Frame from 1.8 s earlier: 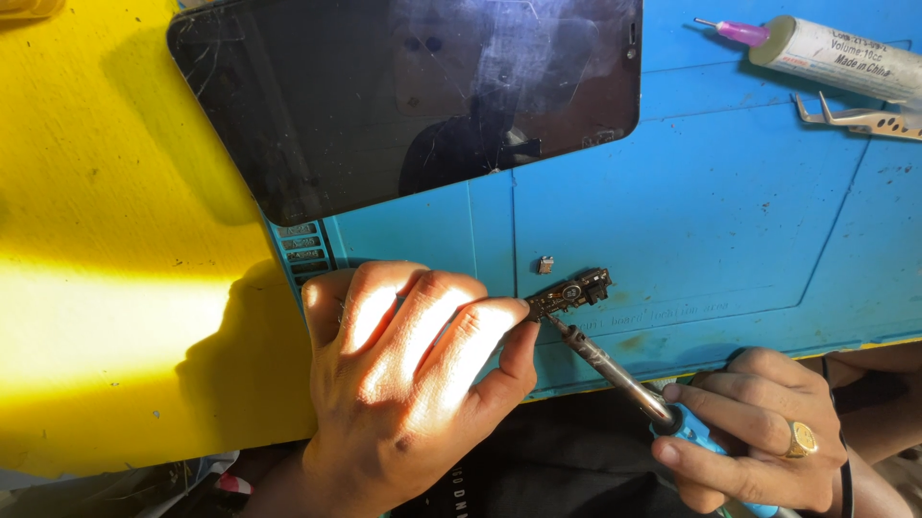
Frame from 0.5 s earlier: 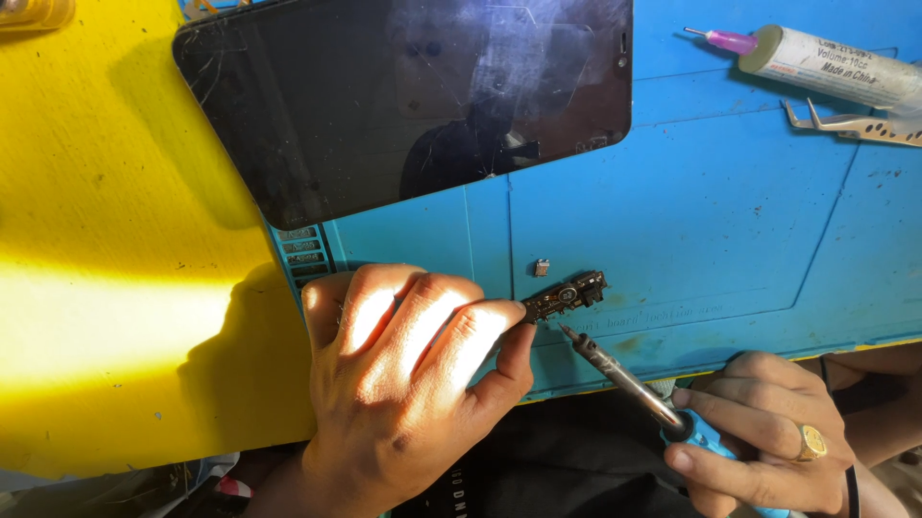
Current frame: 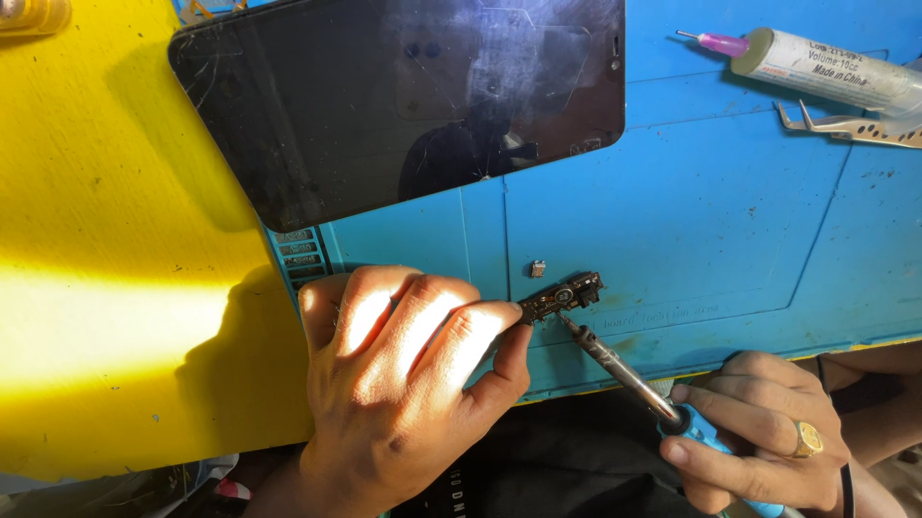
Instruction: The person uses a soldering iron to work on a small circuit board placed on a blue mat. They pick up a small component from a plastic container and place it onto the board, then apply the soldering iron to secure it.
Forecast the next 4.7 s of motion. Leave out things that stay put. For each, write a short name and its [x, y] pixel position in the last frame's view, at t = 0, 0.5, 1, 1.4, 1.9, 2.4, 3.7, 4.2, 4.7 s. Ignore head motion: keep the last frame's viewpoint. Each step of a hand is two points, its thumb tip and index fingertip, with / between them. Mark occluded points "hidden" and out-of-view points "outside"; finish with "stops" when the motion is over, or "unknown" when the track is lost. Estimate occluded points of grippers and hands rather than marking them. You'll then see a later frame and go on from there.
blue-handled soldering iron: [691, 427] [689, 427] [679, 428] [678, 427] [676, 426] [676, 426] outside hidden hidden
small black circuit board: [559, 298] [560, 298] [560, 297] [559, 297] [560, 296] [560, 297] [583, 326] [593, 365] [575, 373]
left hand: [512, 305]/[505, 327] [513, 308]/[507, 327] [513, 307]/[508, 326] [513, 306]/[508, 326] [512, 305]/[507, 325] [514, 305]/[507, 326] [536, 325]/[540, 332] [559, 376]/[547, 377] [550, 391]/[524, 379]
right hand: [696, 465]/[669, 441] [698, 475]/[666, 441] [685, 468]/[657, 442] [682, 464]/[656, 444] [682, 463]/[654, 444] [682, 464]/[654, 443] outside unknown

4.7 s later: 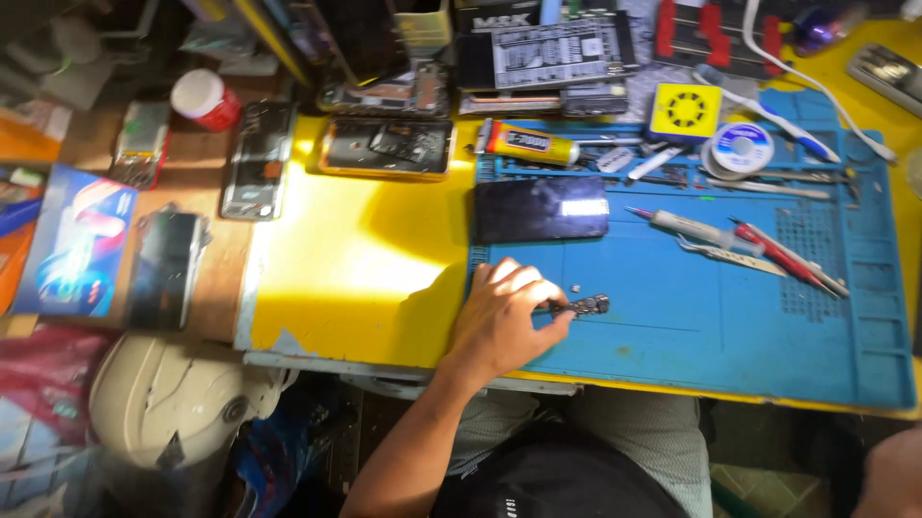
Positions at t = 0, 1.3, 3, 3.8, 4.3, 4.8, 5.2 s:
left hand: [568, 316]/[557, 312] [572, 313]/[568, 310] [575, 306]/[558, 311] [565, 310]/[558, 281] [578, 340]/[573, 266] [588, 337]/[581, 261] [591, 331]/[582, 255]

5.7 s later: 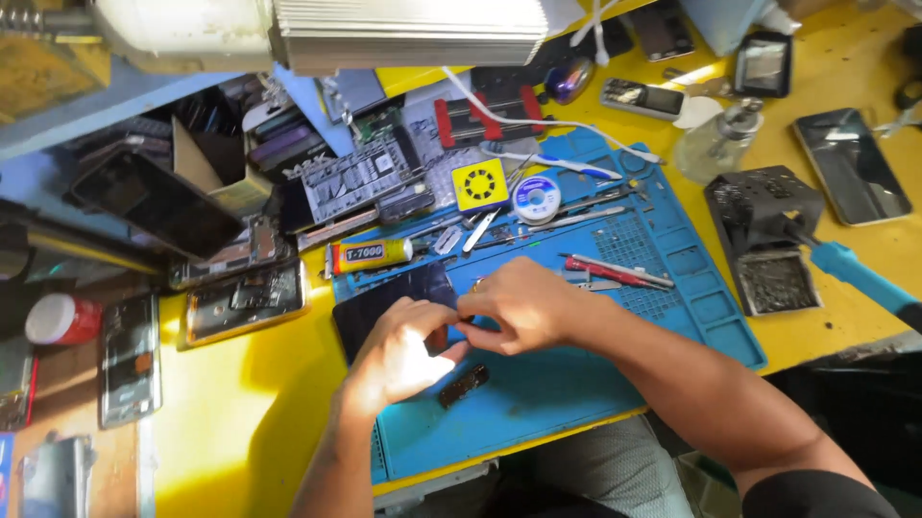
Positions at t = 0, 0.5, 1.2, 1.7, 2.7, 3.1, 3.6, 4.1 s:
clear plastic compartment box: [490, 151] [490, 151] [490, 151] [490, 151] [490, 151] [490, 151] [493, 138] [501, 117]
blue and white toothbrush: [559, 163] [559, 163] [552, 165] [600, 164] stops
red and black circuit board holder: [488, 115] [488, 115] [488, 115] [490, 114] hidden hidden [581, 69] hidden
small yellow square fan: [480, 184] [480, 184] [480, 184] [480, 184] [480, 184] [487, 188] [468, 168] [458, 165]
left hand: [459, 344]/[454, 337] [468, 336]/[461, 332] [447, 312]/[439, 316] [449, 316]/[442, 322] [462, 301]/[455, 307] [484, 222]/[483, 158] [477, 201]/[458, 161] [471, 203]/[455, 147]
right hand: [468, 328]/[488, 328] [474, 286]/[497, 289] [573, 173]/[572, 159] [538, 144]/[524, 112] [520, 85]/[548, 104] [522, 106]/[549, 107] [490, 130]/[525, 98] [522, 88]/[565, 69]

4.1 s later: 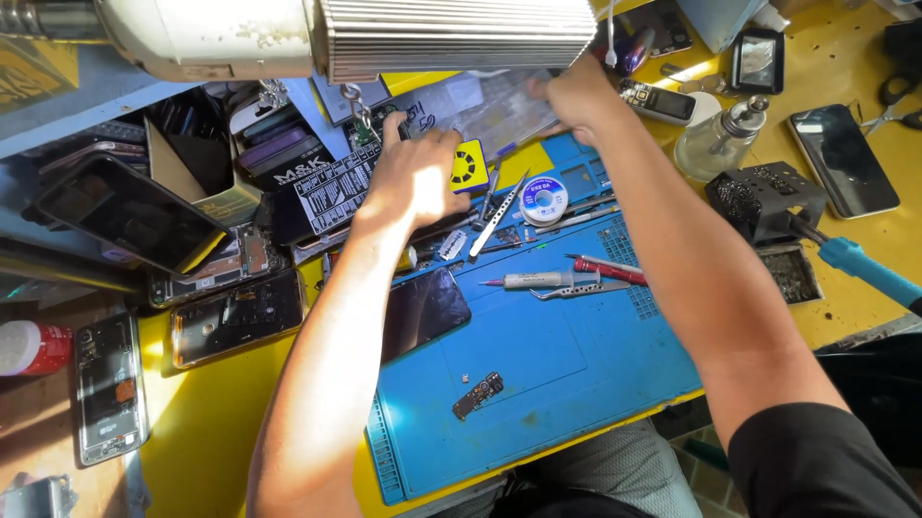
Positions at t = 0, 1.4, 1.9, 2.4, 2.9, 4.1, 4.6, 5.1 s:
clear plastic compartment box: [504, 115] [432, 417] [410, 458] [384, 463] [347, 475] [396, 461] [414, 439] [412, 444]
left hand: [474, 206]/[455, 148] [437, 491]/[385, 414] outside/[369, 451] outside/[340, 471] [306, 486]/[306, 463] outside/[362, 499] [444, 493]/[411, 444] [433, 504]/[397, 451]
right hand: [524, 85]/[565, 65] [501, 441]/[496, 406] [447, 500]/outside [444, 508]/[446, 517] [402, 470]/[399, 462] [528, 390]/[525, 390] [528, 394]/[525, 388] [532, 397]/[527, 390]

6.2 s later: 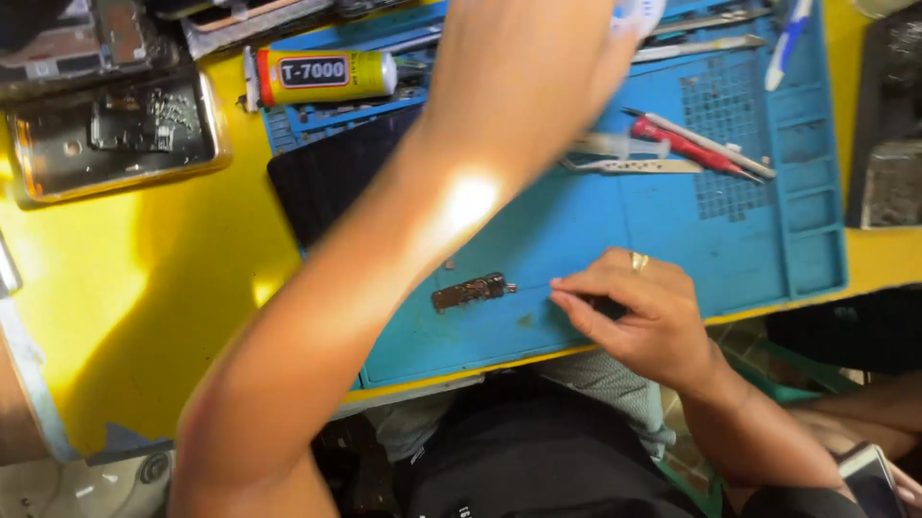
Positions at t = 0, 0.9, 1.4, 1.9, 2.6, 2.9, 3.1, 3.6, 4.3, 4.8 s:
blue-handled soldering iron: hidden hidden hidden outside outside outside outside outside [730, 314] [588, 340]
small black circuit board: [470, 292] [471, 265] [470, 268] [469, 273] [469, 273] [469, 273] [469, 273] [469, 273] [469, 273] [474, 264]
small silver replacement connector: [511, 288] [489, 272] [483, 274] [510, 276] [499, 295] [495, 300] [488, 302] [459, 300] [465, 280] [449, 254]
right hand: [555, 291]/[556, 282] [499, 289]/[505, 275] [727, 313]/[728, 321] outside outside outside outside outside [797, 349]/[756, 289] [610, 391]/[588, 359]

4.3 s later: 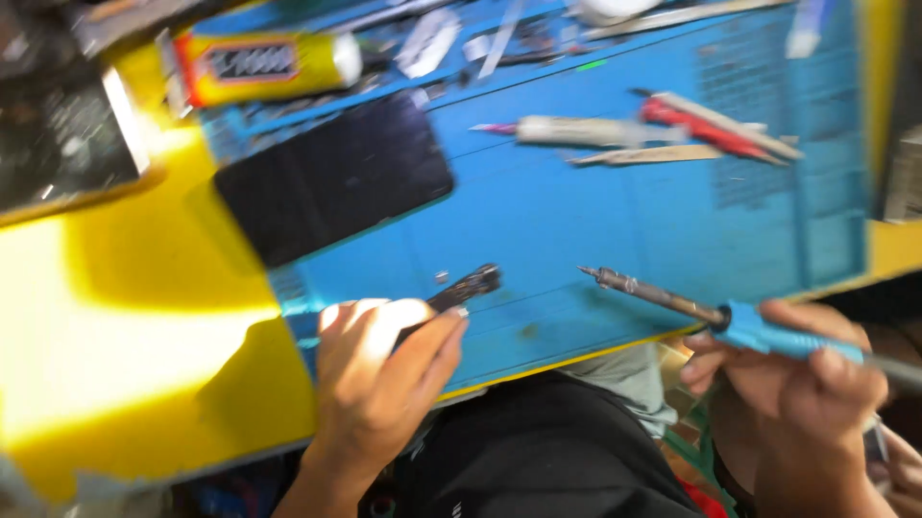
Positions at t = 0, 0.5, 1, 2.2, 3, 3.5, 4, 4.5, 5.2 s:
blue-handled soldering iron: [752, 328] [601, 366] [595, 367] [597, 373] [598, 377] [593, 369] [592, 369] [591, 367] [608, 375]
small silver replacement connector: [462, 312] [443, 284] [445, 280] [459, 276] stops
left hand: [456, 317]/[454, 320] [438, 291]/[441, 293] [436, 286]/[442, 291] [448, 274]/[455, 284] [437, 274]/[454, 286] [438, 275]/[454, 288] [443, 277]/[453, 288] stops
right hand: [824, 364]/[781, 301] [623, 413]/[599, 381] [607, 407]/[588, 383] [614, 431]/[587, 398] [617, 437]/[587, 401] [608, 428]/[582, 397] [607, 427]/[582, 395] [607, 423]/[582, 400] [622, 426]/[596, 396]

